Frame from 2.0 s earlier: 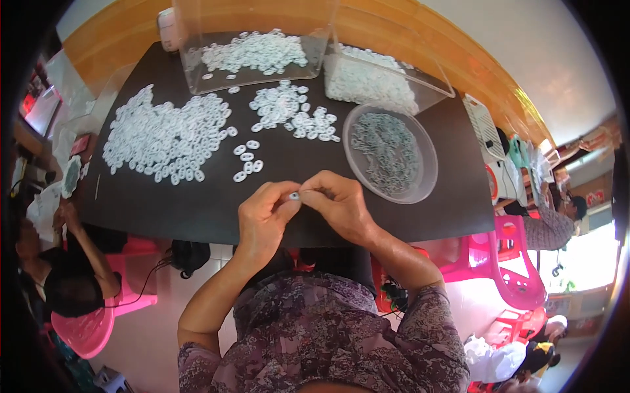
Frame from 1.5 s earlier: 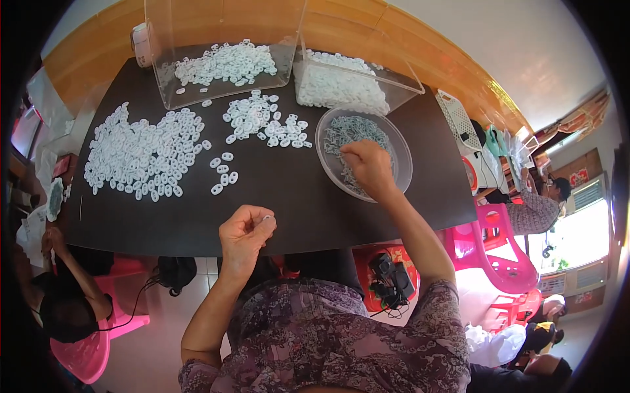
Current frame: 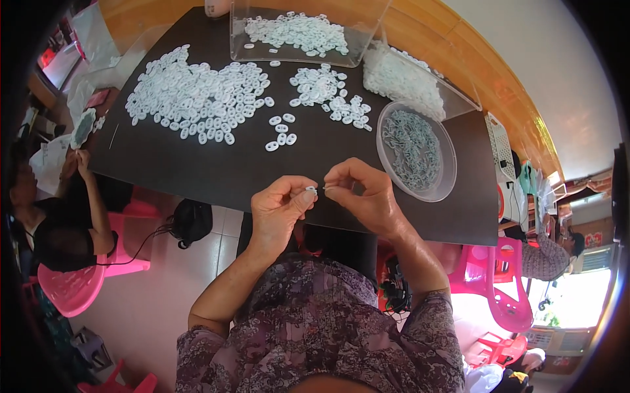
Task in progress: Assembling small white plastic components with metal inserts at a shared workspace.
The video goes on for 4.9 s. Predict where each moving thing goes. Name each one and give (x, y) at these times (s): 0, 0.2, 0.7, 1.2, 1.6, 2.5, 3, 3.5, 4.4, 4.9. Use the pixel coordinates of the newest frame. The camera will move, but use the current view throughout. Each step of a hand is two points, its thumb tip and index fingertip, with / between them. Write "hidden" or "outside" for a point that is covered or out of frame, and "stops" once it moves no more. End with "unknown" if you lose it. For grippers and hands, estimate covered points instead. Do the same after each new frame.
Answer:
small white plastic insert: (311, 190) (309, 194) (308, 197) (301, 195) (302, 181) (302, 183) (300, 181) (294, 174) (292, 182) (294, 185)
thin metal pin: (326, 188) (317, 195) (314, 197) (305, 193) (310, 180) (310, 183) (308, 181) (302, 173) (299, 182) hidden
white oval plastic shell: hidden hidden hidden hidden hidden hidden (330, 134) (316, 165) (306, 176) (304, 179)
small white plastic insert: hidden hidden hidden hidden hidden (331, 135) (319, 143) stops
left hand: (312, 192)/(313, 182) (311, 196)/(313, 190) (310, 201)/(310, 195) (303, 198)/(302, 194) (304, 182)/(306, 176) (303, 185)/(305, 178) (301, 183)/(304, 177) (295, 177)/(298, 170) (294, 187)/(295, 179) (296, 188)/(298, 180)
right hand: (330, 192)/(330, 181) (324, 197)/(324, 185) (319, 202)/(319, 190) (307, 194)/(310, 186) (338, 140)/(336, 133) (336, 138)/(337, 130) (333, 138)/(334, 131) (320, 167)/(315, 161) (312, 180)/(307, 171) (309, 184)/(305, 174)

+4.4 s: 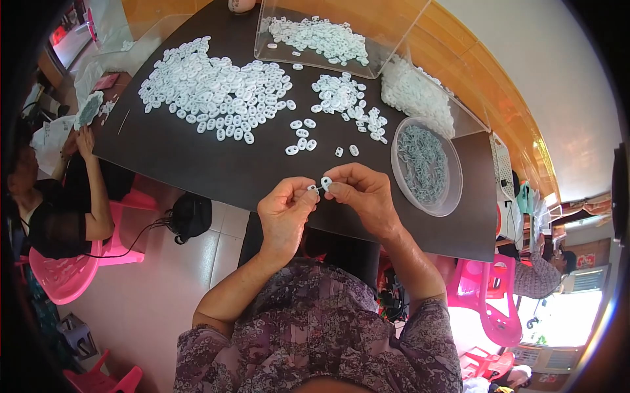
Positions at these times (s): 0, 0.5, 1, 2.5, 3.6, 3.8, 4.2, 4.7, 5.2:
small white plastic insert: (312, 188) (313, 191) (317, 193) (322, 196) (319, 205) (319, 204) (319, 207) (316, 212) (317, 218)
white oval plastic shell: (326, 183) (324, 186) (320, 189) (321, 191) (319, 201) (318, 199) (319, 202) (316, 209) (317, 216)
left hand: (314, 192)/(315, 184) (316, 194)/(318, 186) (315, 194)/(317, 181) (318, 194)/(319, 177) (309, 201)/(315, 191) (308, 199)/(314, 189) (308, 207)/(316, 192) (308, 215)/(312, 198) (313, 220)/(314, 205)
right hand: (332, 188)/(327, 177) (329, 191)/(325, 181) (327, 195)/(325, 185) (323, 208)/(325, 185) (315, 210)/(324, 191) (314, 209)/(324, 190) (312, 214)/(326, 194) (309, 215)/(322, 200) (312, 220)/(321, 207)

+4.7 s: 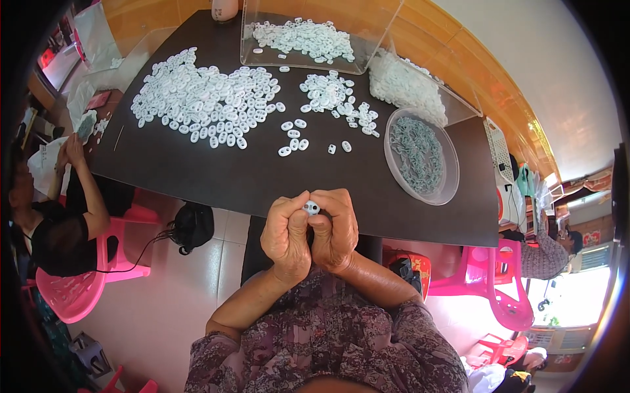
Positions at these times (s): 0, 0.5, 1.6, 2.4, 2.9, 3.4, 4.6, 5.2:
small white plastic insert: (332, 148) (332, 148) hidden hidden hidden (340, 194) hidden hidden
thin metal pin: hidden hidden hidden hidden hidden (397, 157) (356, 167) (346, 162)
left hand: (303, 214)/(307, 197) (309, 218)/(309, 203) (329, 156)/(328, 150) (335, 187)/(337, 183) (342, 198)/(342, 192) (341, 200)/(341, 189) (338, 179)/(342, 175) (325, 170)/(328, 169)
right hand: (305, 213)/(316, 197) (308, 218)/(316, 205) (429, 68)/(431, 63) (404, 153)/(403, 151) (396, 156)/(396, 157) (400, 162)/(401, 155) (363, 170)/(363, 158) (339, 171)/(339, 161)

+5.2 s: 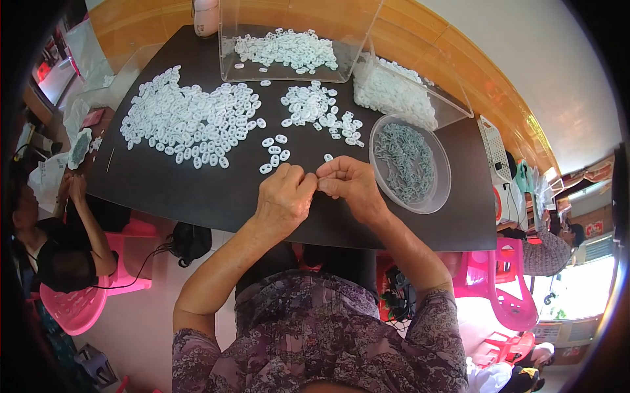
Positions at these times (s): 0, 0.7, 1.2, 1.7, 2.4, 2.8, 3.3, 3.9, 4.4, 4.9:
small white plastic insert: hidden hidden hidden hidden (303, 192) (301, 196) (294, 197) (292, 198) (287, 189) (298, 203)
white oval plastic shell: (329, 157) (329, 157) (329, 157) (329, 157) (329, 157) (329, 157) (329, 157) (329, 157) (329, 158) (319, 183)
thin metal pin: (329, 175) (317, 170) (316, 168) (332, 170) (309, 193) (306, 196) (300, 196) (297, 191) (294, 186) (302, 199)
left hand: (306, 185)/(309, 185) (307, 171)/(305, 168) (311, 171)/(309, 167) (307, 165)/(308, 159) (302, 191)/(305, 193) (299, 195)/(303, 194) (294, 197)/(298, 196) (293, 200)/(298, 200) (285, 189)/(291, 187) (292, 198)/(296, 195)
right hand: (321, 185)/(321, 174) (323, 170)/(321, 158) (318, 173)/(317, 159) (338, 172)/(336, 167) (317, 195)/(316, 181) (313, 198)/(313, 183) (306, 199)/(306, 191) (302, 197)/(303, 198) (338, 155)/(339, 152) (325, 182)/(322, 179)

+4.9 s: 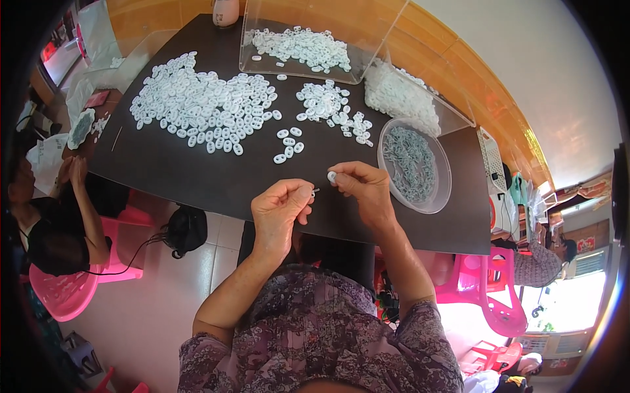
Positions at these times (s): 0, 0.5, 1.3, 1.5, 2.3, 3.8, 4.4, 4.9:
small white plastic insert: (312, 194) (316, 200) (313, 199) (312, 201) (315, 206) (311, 208) (306, 211) (308, 215)
white oval plastic shell: (332, 177) (321, 187) (313, 189) (312, 191) (314, 197) (311, 200) (307, 203) (308, 209)
left hand: (307, 188)/(311, 186) (311, 194)/(313, 195) (308, 194)/(309, 195) (307, 194)/(308, 187) (311, 203)/(313, 188) (304, 204)/(308, 189) (295, 203)/(301, 190) (296, 214)/(302, 199)
right hand: (338, 177)/(334, 173) (328, 186)/(323, 182) (321, 191)/(320, 184) (321, 194)/(317, 187) (323, 197)/(320, 191) (310, 211)/(317, 194) (299, 215)/(313, 195) (301, 219)/(314, 199)

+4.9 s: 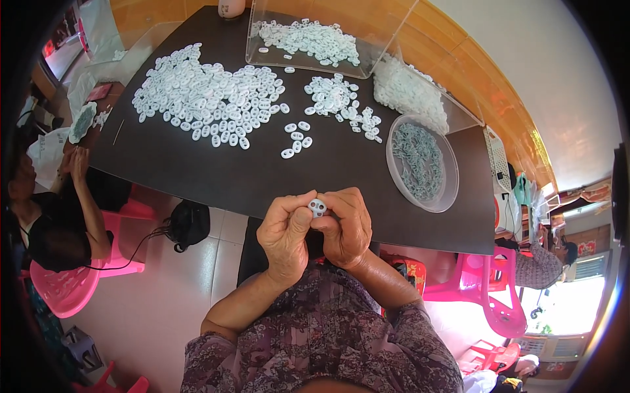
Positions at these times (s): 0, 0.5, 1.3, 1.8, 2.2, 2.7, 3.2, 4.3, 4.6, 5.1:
small white plastic insert: (317, 212) (316, 214) (329, 192) hidden hidden hidden hidden hidden hidden hidden
white oval plastic shell: (317, 206) (317, 210) (331, 188) (447, 68) hidden hidden hidden hidden hidden hidden
thin metal pin: hidden hidden hidden hidden hidden (330, 137) hidden (358, 172) (341, 176) (334, 183)
small white plastic insert: hidden hidden hidden hidden hidden hidden hidden (338, 166) (336, 170) (327, 185)
left hand: (305, 211)/(310, 196) (306, 214)/(312, 204) (319, 193)/(324, 183) (323, 121)/(326, 121) (323, 120)/(325, 118) (315, 113)/(319, 108) (320, 119)/(321, 119) (341, 162)/(337, 158) (331, 165)/(332, 163) (327, 187)/(329, 186)
right hand: (309, 216)/(323, 196) (310, 217)/(320, 201) (332, 192)/(336, 189) (450, 70)/(452, 68) (446, 76)/(447, 76) (373, 126)/(371, 117) (337, 140)/(340, 139) (362, 181)/(361, 173) (343, 184)/(342, 176) (341, 185)/(341, 173)

